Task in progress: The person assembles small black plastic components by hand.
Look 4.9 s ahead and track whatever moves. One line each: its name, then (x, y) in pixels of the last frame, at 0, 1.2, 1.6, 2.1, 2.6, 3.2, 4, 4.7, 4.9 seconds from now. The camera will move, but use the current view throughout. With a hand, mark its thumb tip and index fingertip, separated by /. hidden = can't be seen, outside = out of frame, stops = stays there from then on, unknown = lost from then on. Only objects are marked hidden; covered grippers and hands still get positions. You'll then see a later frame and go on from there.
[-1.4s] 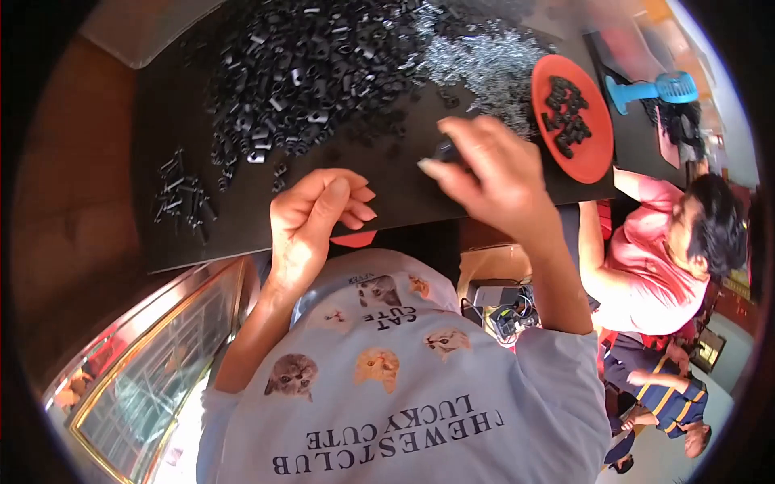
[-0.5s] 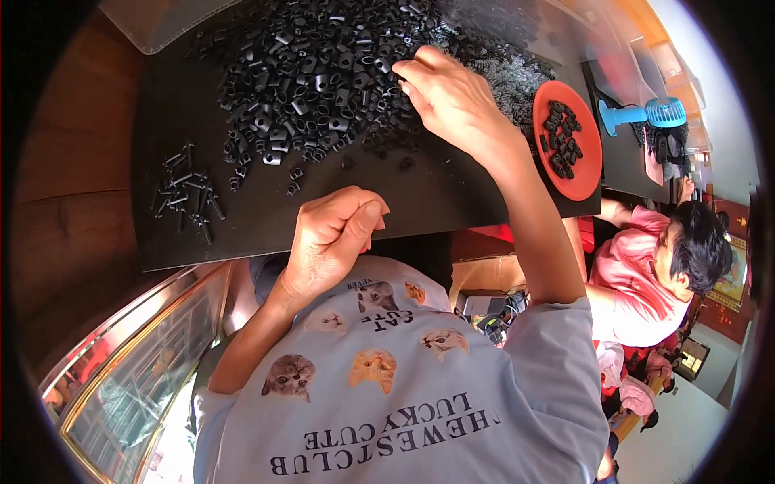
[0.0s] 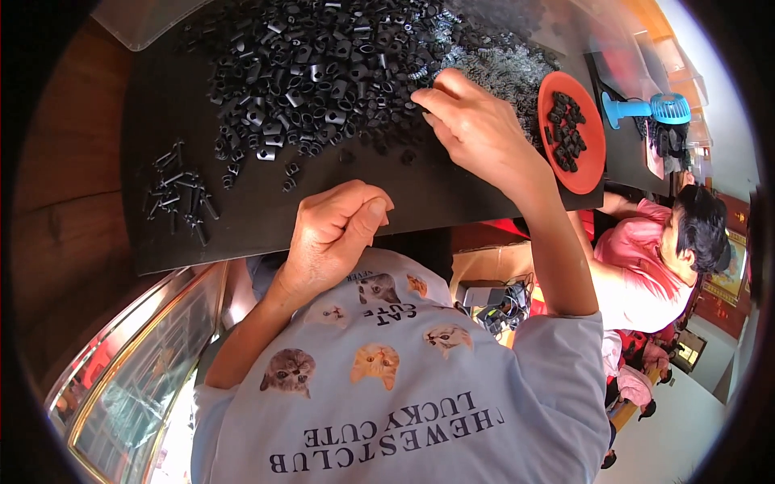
black plastic cord lock housing: hidden hidden hidden hidden hidden hidden (408, 116) (361, 183) (365, 188)
right hand: (442, 116)/(427, 101) (425, 105)/(428, 101) (439, 106)/(441, 100) (418, 80)/(423, 76) (406, 68)/(408, 53) (403, 66)/(406, 60) (417, 131)/(407, 96) (387, 201)/(380, 183) (486, 142)/(487, 133)

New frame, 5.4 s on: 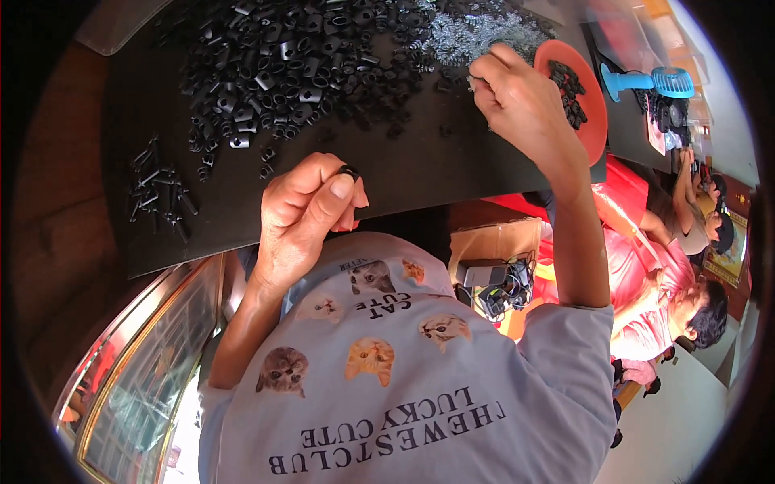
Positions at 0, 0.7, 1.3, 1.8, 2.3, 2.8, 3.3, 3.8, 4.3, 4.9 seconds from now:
black plastic cord lock housing: (349, 173) (353, 174) (352, 174) (352, 173) (368, 177) (352, 167) (355, 176) (363, 179) stops
small metal spring: hidden hidden (473, 92) (476, 144) (396, 164) hidden hidden hidden hidden hidden
small black plastic plunger: hidden hidden hidden hidden hidden hidden (433, 89) (449, 88) (447, 92) (390, 153)
left hand: (347, 172)/(355, 200) (354, 176)/(358, 196) (354, 178)/(357, 196) (354, 178)/(359, 192) (368, 182)/(371, 190) (351, 173)/(363, 183) (352, 181)/(360, 189) (361, 185)/(361, 196) (363, 184)/(363, 195) (359, 181)/(364, 189)
right hand: (484, 84)/(487, 79) (495, 88)/(496, 83) (484, 94)/(482, 89) (487, 149)/(475, 136) (392, 144)/(403, 152) (366, 178)/(363, 163) (440, 115)/(435, 100) (451, 89)/(458, 85) (457, 97)/(451, 88) (403, 154)/(398, 144)

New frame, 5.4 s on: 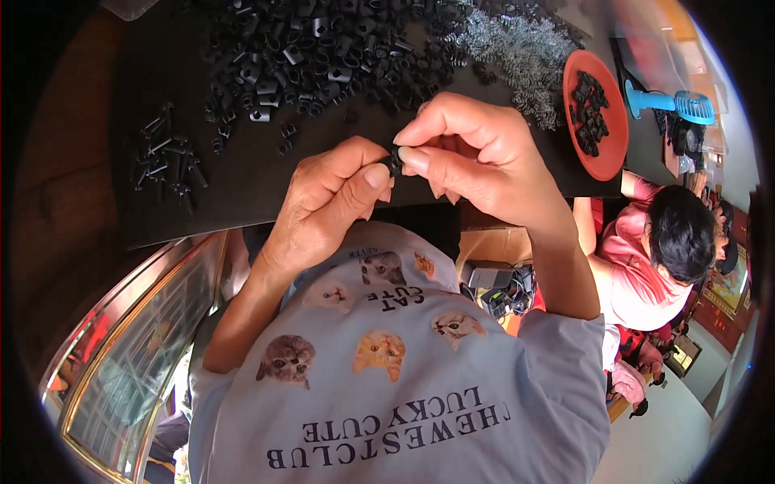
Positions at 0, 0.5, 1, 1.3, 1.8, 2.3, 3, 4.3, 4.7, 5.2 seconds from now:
black plastic cord lock housing: (389, 163) (395, 162) (392, 165) (387, 161) (385, 154) (392, 146) (379, 157) (545, 85) (613, 94) hidden
left hand: (379, 168)/(391, 174) (388, 166)/(390, 179) (391, 170)/(388, 182) (381, 160)/(382, 182) (381, 157)/(389, 169) (374, 146)/(391, 151) (370, 153)/(386, 169) (370, 156)/(382, 170) (382, 161)/(390, 171) (388, 165)/(392, 174)
right hand: (412, 155)/(412, 150) (416, 156)/(409, 153) (414, 165)/(414, 169) (410, 155)/(403, 157) (400, 154)/(398, 143) (386, 171)/(405, 128) (391, 176)/(408, 153) (522, 96)/(553, 72) (600, 110)/(620, 92) outside

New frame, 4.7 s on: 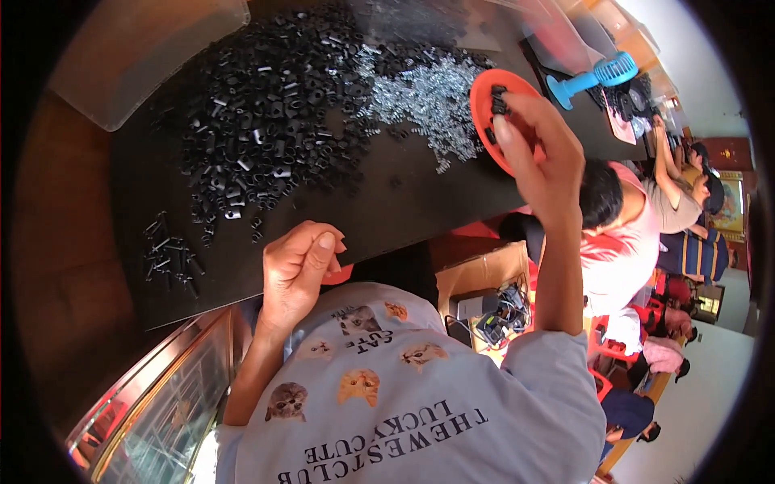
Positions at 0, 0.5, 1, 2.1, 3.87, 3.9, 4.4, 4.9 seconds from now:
left hand: (327, 234)/(340, 240) (333, 236)/(342, 241) (326, 219)/(339, 225) (331, 213)/(344, 227) (343, 227)/(344, 229) (343, 227)/(345, 229) (347, 232)/(344, 232) (354, 242)/(341, 251)
right hand: (493, 127)/(507, 101) (455, 481)/outside (436, 440)/(429, 441) (425, 425)/(420, 423) (307, 72)/(279, 58) (306, 66)/(276, 53) (325, 157)/(288, 140) (297, 140)/(292, 91)

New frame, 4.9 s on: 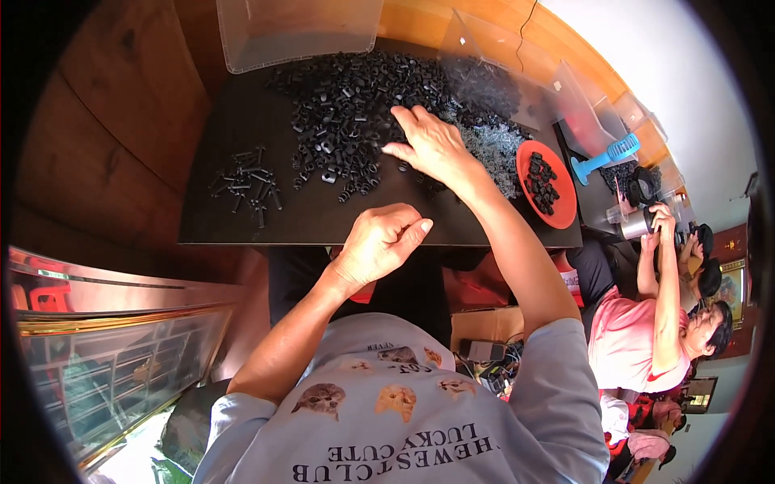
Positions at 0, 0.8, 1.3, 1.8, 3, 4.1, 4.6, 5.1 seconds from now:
black plastic cord lock housing: hidden hidden hidden hidden hidden (393, 205) (408, 206) (407, 204)
small metal spring: hidden hidden hidden hidden hidden hidden (479, 160) (417, 201)
left hand: (426, 222)/(409, 233) (416, 227)/(408, 236) (421, 228)/(411, 237) (421, 225)/(410, 233) (413, 216)/(408, 229) (389, 191)/(395, 219) (409, 208)/(410, 214) (405, 204)/(411, 215)
right hand: (389, 147)/(398, 111) (422, 171)/(420, 168) (412, 171)/(409, 165) (410, 169)/(409, 166) (417, 166)/(417, 161) (483, 173)/(482, 170) (479, 163)/(483, 161) (421, 194)/(415, 198)

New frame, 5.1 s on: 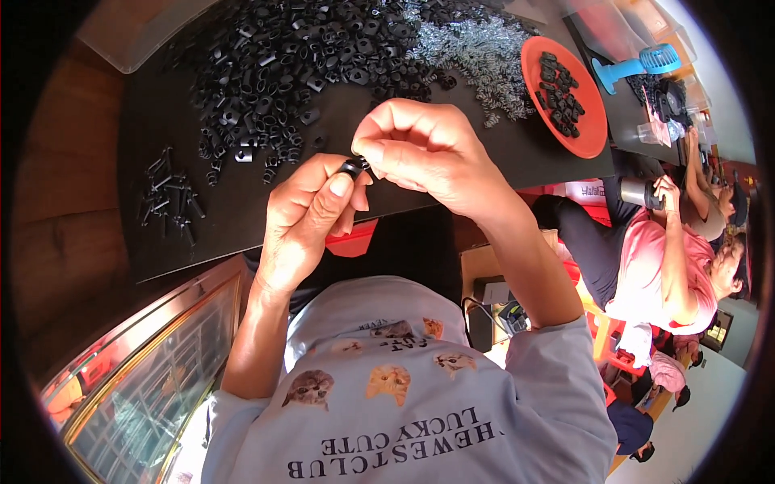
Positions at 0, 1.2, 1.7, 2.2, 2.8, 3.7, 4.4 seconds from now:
black plastic cord lock housing: (351, 168) (352, 173) (353, 170) (352, 173) (359, 181) (369, 184) (361, 173)
small black plastic plunger: hidden hidden hidden (412, 124) (362, 171) (374, 177) (366, 166)
left hand: (345, 174)/(364, 179) (352, 180)/(363, 186) (353, 177)/(365, 185) (349, 174)/(355, 199) (352, 186)/(368, 199) (372, 189)/(369, 203) (364, 178)/(371, 188)
right hand: (367, 151)/(362, 156) (457, 119)/(448, 107) (448, 118)/(457, 113) (419, 131)/(430, 126) (370, 165)/(379, 169) (391, 178)/(400, 177) (374, 173)/(375, 163)

